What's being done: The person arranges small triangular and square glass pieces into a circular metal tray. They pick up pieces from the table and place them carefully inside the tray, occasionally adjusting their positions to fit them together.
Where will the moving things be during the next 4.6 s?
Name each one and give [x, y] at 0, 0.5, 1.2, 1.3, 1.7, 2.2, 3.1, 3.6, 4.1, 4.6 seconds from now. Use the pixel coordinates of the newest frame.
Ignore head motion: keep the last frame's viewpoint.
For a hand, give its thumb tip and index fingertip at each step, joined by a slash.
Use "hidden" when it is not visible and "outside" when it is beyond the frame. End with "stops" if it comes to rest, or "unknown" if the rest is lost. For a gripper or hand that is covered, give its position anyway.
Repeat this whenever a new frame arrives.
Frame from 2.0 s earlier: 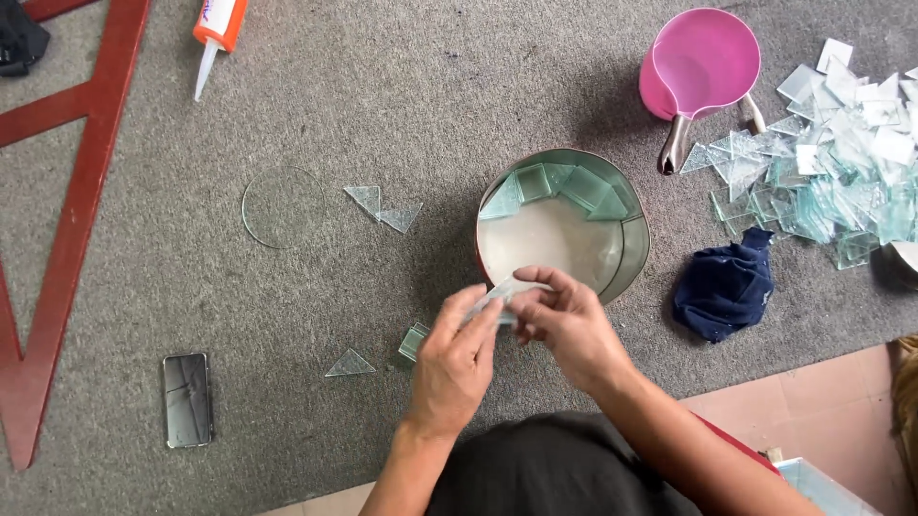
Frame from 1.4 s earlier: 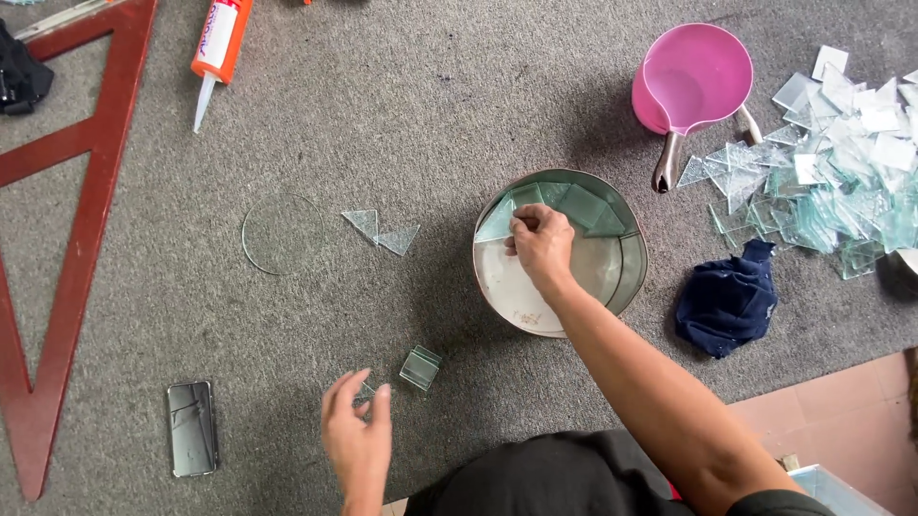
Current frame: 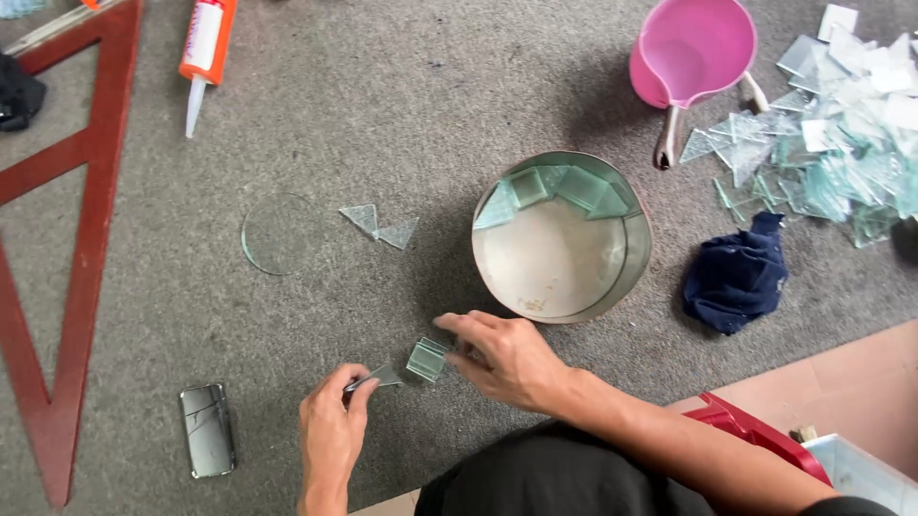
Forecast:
triangular glass piece: [379, 377] [528, 268] [494, 204] [495, 203] [495, 203] [495, 203] hidden hidden hidden hidden
triangular glass piece: [361, 218] [361, 218] [361, 218] [361, 218] [360, 211] [432, 242] [495, 202] [495, 204] [495, 204] hidden
triangular glass piece: [399, 232] [399, 232] [399, 232] [399, 232] [399, 232] [399, 232] [403, 239] [450, 260] [531, 249] [494, 209]
left hand: [377, 383]/[374, 381] [466, 317]/[453, 289] [419, 307]/[405, 287] [393, 276]/[376, 255] [378, 220]/[349, 204] [432, 251]/[423, 256] [403, 247]/[391, 229] [442, 263]/[436, 257] [466, 282]/[456, 269] [441, 377]/[399, 345]
right hand: [450, 355]/[441, 320] [520, 265]/[518, 275] [504, 217]/[503, 232] [506, 225]/[510, 232] [520, 267]/[521, 273] [485, 276]/[491, 258] [509, 203]/[515, 204] [503, 280]/[509, 269] [528, 243]/[525, 253] [506, 215]/[504, 225]

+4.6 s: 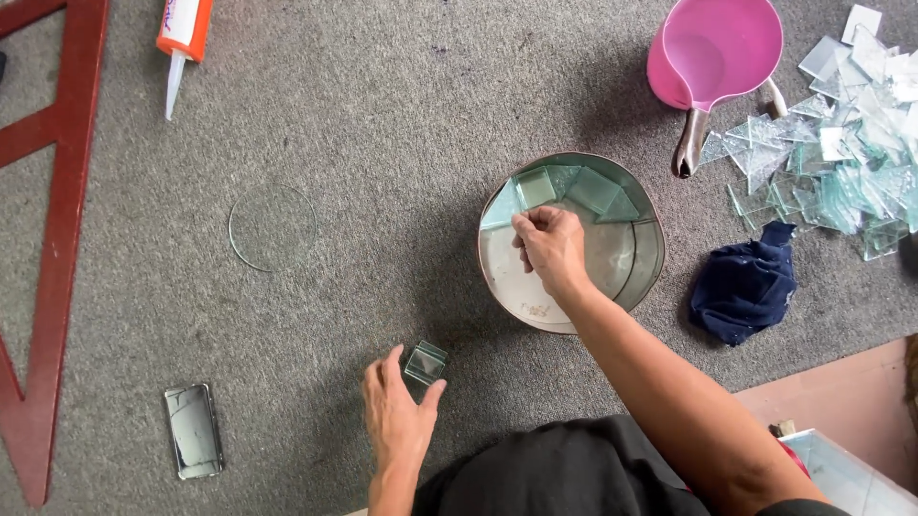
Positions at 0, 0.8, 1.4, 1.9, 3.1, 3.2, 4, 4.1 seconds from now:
stack of square glass pieces: [425, 363] [446, 360] [502, 420] [586, 453] [517, 284] [510, 282] [510, 268] [510, 268]
left hand: [441, 382]/[397, 348] [454, 377]/[428, 348] [501, 377]/[500, 377] [528, 361]/[585, 383] [457, 359]/[412, 357] stops
right hand: [515, 217]/[513, 228] [510, 363]/[502, 358] [522, 426]/[524, 355] [557, 443]/[551, 379] [522, 287]/[517, 259] [514, 285]/[509, 259] [532, 274]/[526, 278] [522, 270]/[519, 269]

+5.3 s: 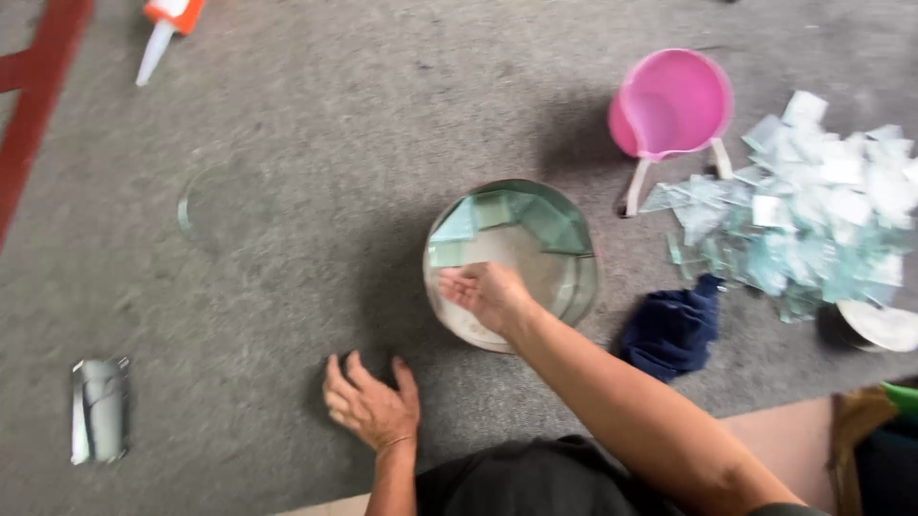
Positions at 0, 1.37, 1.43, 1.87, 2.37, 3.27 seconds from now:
round metal tin tray: [511, 265] [457, 291] [482, 282] [511, 264] [456, 243] [480, 255]
dark blue cloth: [671, 331] outside outside hidden hidden outside
white half-round grinding stone: [879, 325] [879, 325] [879, 325] hidden hidden [677, 368]
left hand: [396, 360]/[357, 357] [472, 348]/[477, 340] [522, 340]/[515, 335] [511, 331]/[466, 317] [465, 314]/[428, 307] [666, 354]/[640, 344]
right hand: [466, 275]/[456, 270] outside outside unknown

